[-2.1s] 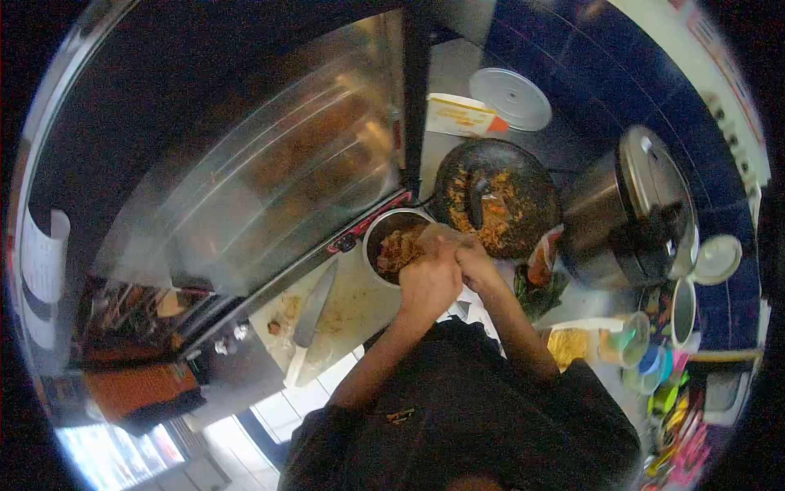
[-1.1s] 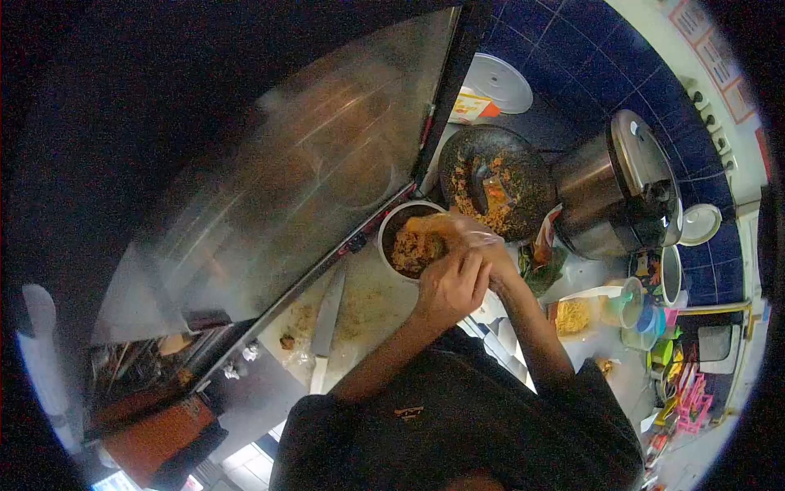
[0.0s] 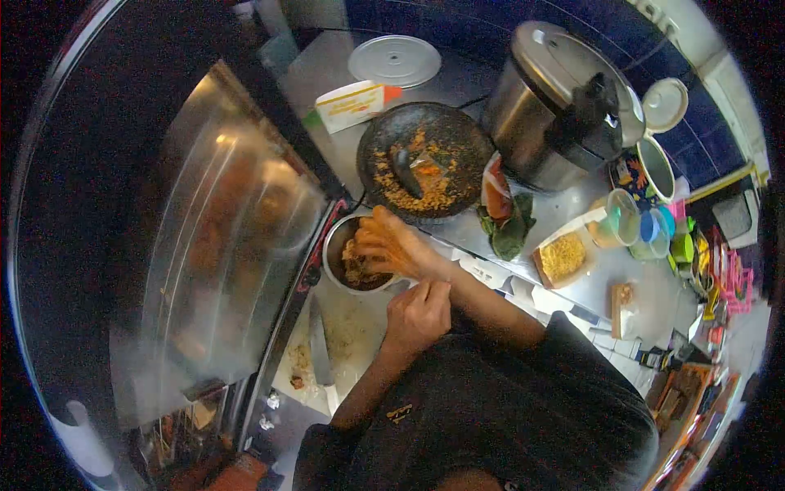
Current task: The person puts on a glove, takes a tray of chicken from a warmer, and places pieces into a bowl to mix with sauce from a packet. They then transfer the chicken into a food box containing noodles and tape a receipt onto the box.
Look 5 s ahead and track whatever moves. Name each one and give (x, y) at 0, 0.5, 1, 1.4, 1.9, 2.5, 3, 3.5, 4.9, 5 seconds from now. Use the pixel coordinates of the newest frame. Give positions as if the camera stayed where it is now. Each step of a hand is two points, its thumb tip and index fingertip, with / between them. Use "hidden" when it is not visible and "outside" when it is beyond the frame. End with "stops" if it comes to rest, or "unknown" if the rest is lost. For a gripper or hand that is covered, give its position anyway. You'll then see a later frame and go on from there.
clear packet of red sauce: (495, 189) (503, 191) (492, 222) (367, 294) (344, 306) (329, 324) (338, 317) (329, 320) (343, 324) (341, 324)
left hand: (444, 290)/(443, 284) (493, 176)/(482, 171) (505, 202)/(502, 200) (375, 254)/(370, 255) (348, 258)/(339, 264) (375, 278)/(351, 272) (373, 277)/(352, 277) (371, 272)/(352, 275) (370, 286)/(352, 289) (370, 278)/(351, 281)
right hand: (385, 207)/(357, 223) (545, 213)/(514, 222) (526, 208)/(524, 193) (376, 293)/(361, 284) (356, 322)/(341, 305) (342, 323)/(335, 312) (350, 312)/(338, 304) (332, 313)/(321, 312) (352, 313)/(337, 310) (348, 314)/(336, 301)

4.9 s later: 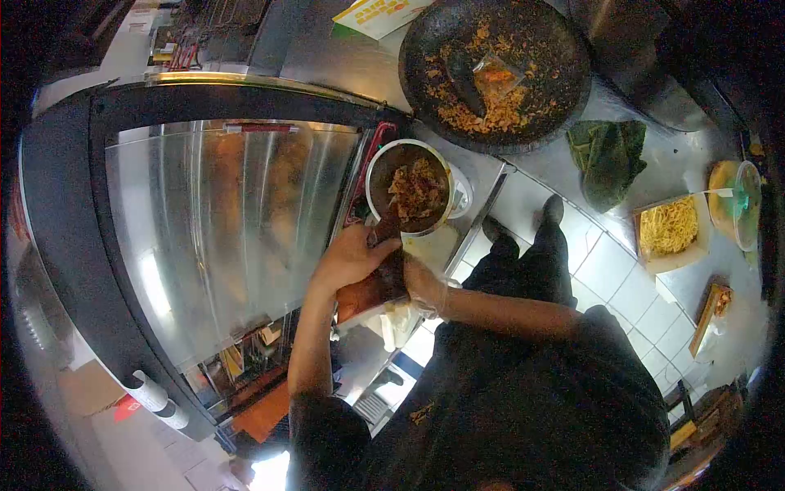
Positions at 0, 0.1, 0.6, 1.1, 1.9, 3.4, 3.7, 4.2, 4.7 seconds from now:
clear packet of red sauce: (377, 273) (377, 270) (370, 267) (382, 258) (389, 286) (374, 264) (505, 161) (593, 105) (585, 106)
left hand: (397, 240)/(383, 238) (398, 231)/(382, 230) (388, 237)/(376, 232) (401, 225)/(388, 225) (401, 255)/(391, 260) (332, 282)/(339, 289) (506, 153)/(508, 149) (587, 85)/(582, 85) (482, 222)/(483, 215)
right hand: (383, 264)/(374, 255) (383, 261)/(377, 241) (377, 295)/(367, 259) (392, 254)/(387, 238) (398, 267)/(385, 272) (434, 200)/(411, 218) (578, 174)/(532, 182) (638, 168)/(611, 160) (414, 206)/(408, 181)

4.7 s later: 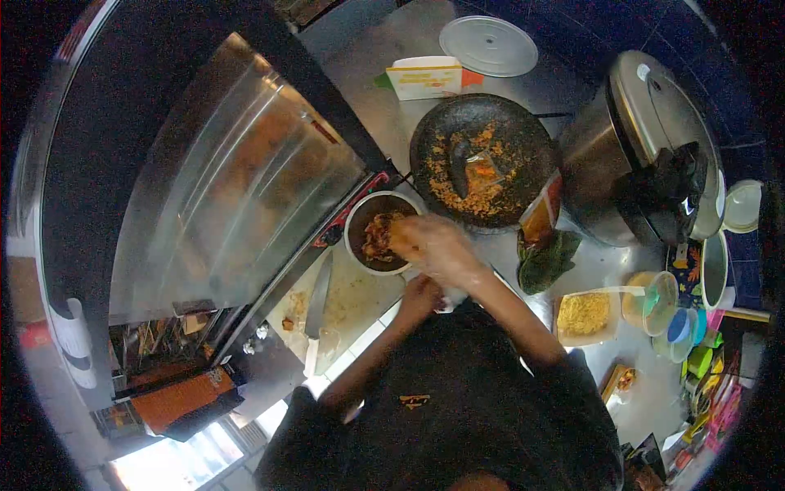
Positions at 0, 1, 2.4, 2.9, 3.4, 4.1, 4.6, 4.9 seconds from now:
steel mixing bowl: (381, 233) (395, 248) (514, 442) (521, 444) (520, 448) (522, 453) (521, 455) (525, 450)
portion of chopped chicken: (381, 237) hidden (505, 414) (512, 423) (512, 427) (515, 434) (509, 430) (513, 428)
left hand: (437, 277)/(438, 273) (368, 258)/(374, 254) (492, 419)/(494, 416) (499, 421)/(497, 419) (499, 424)/(498, 422) stops
right hand: (408, 245)/(407, 225) (372, 242)/(377, 224) (504, 421)/(526, 414) (522, 425)/(531, 418) (519, 428)/(531, 420) (515, 438)/(542, 427) (517, 428)/(534, 419) (516, 435)/(533, 428)

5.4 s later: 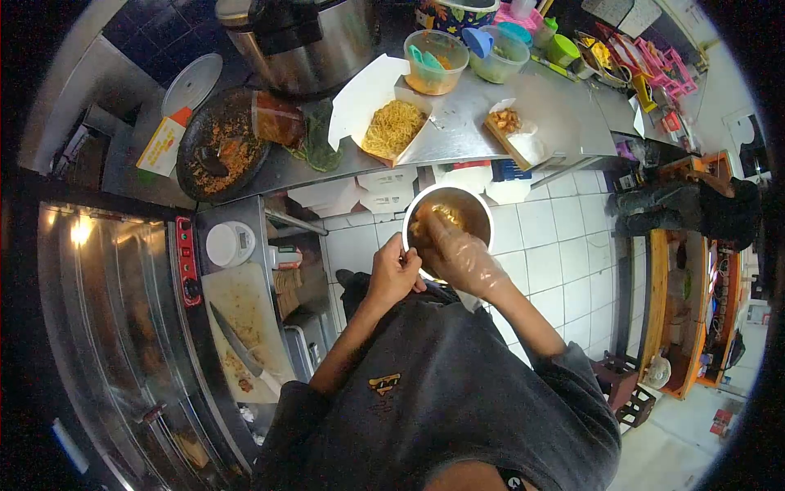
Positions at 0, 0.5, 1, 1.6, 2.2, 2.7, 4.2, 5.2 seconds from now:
portion of chopped chicken: (428, 230) (434, 235) (432, 245) (432, 245) (432, 238) (435, 251) (433, 238) (433, 240)
right hand: (429, 244)/(433, 213) (447, 224)/(442, 203) (448, 230)/(450, 217) (438, 238)/(436, 218) (441, 251)/(440, 210) (455, 248)/(443, 224) (430, 253)/(446, 219) (441, 237)/(443, 217)

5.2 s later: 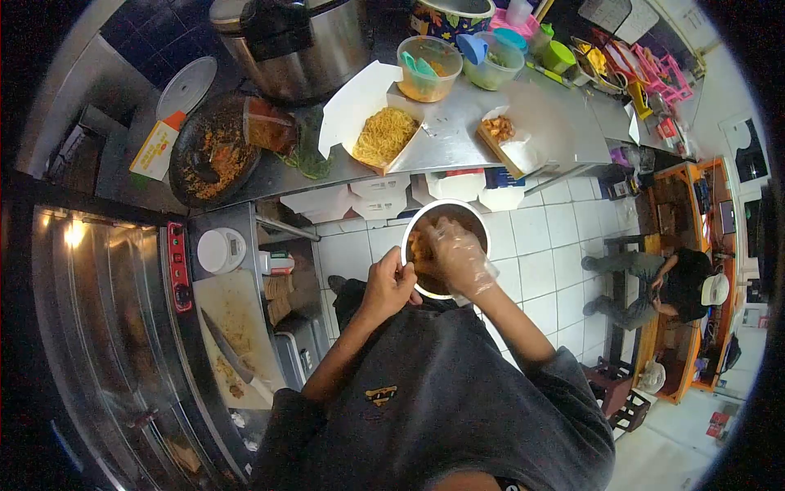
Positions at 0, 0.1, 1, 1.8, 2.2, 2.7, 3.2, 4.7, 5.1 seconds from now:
steel mixing bowl: (445, 249) (442, 249) (444, 244) (447, 246) (447, 242) (439, 253) (440, 254) (470, 246) (478, 247)
portion of chopped chicken: (422, 250) (422, 250) (425, 242) (420, 254) (424, 252) (422, 266) (424, 270) (448, 258) (457, 245)
left hand: (411, 263)/(404, 269) (411, 264)/(403, 271) (413, 259)/(405, 265) (412, 257)/(415, 256) (412, 255)/(413, 256) (407, 263)/(407, 264) (412, 256)/(407, 262) (441, 242)/(433, 246) (457, 229)/(452, 232)
right hand: (431, 247)/(432, 228) (435, 245)/(428, 228) (441, 251)/(433, 217) (432, 254)/(426, 230) (426, 253)/(433, 228) (421, 274)/(421, 249) (424, 267)/(426, 257) (447, 264)/(444, 255) (460, 242)/(454, 249)

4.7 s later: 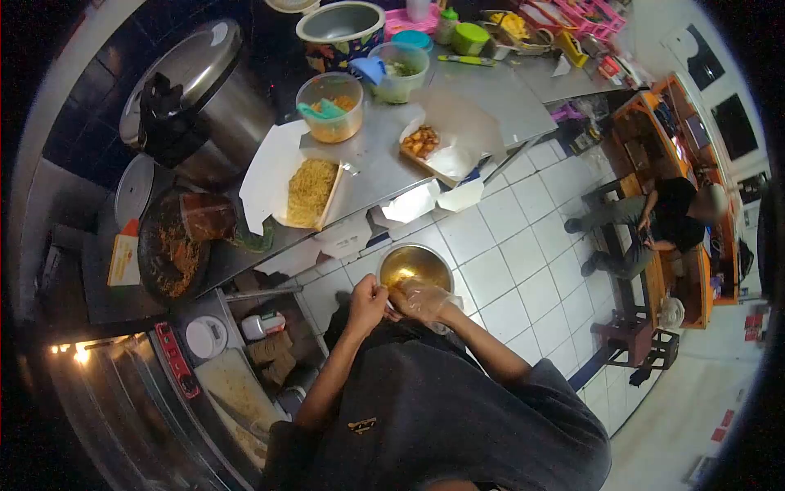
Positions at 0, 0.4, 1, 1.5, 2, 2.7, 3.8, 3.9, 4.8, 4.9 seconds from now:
steel mixing bowl: (415, 279) (425, 274) (412, 230) (407, 219) (417, 217) (418, 203) (414, 198) (412, 194) stops
portion of chopped chicken: (399, 295) (403, 280) (401, 250) (400, 221) (455, 162) (455, 157) (446, 139) stops
two-compartment paper food box: (438, 151) (438, 151) (438, 151) (438, 151) (438, 151) (439, 149) (429, 136) stops
left hand: (385, 283)/(378, 290) (399, 264)/(394, 269) (389, 217)/(384, 222) (384, 210)/(382, 214) (391, 209)/(388, 212) (391, 198)/(393, 201) (385, 194)/(385, 197) (383, 191)/(384, 194) (379, 196)/(370, 197) (380, 199)/(371, 200)
right hand: (397, 302)/(395, 292) (404, 277)/(403, 283) (395, 232)/(392, 237) (406, 195)/(391, 203) (477, 141)/(449, 138) (477, 133)/(463, 132) (455, 132)/(456, 129) (452, 139)/(454, 136) (406, 222)/(402, 208) (400, 225)/(396, 217)

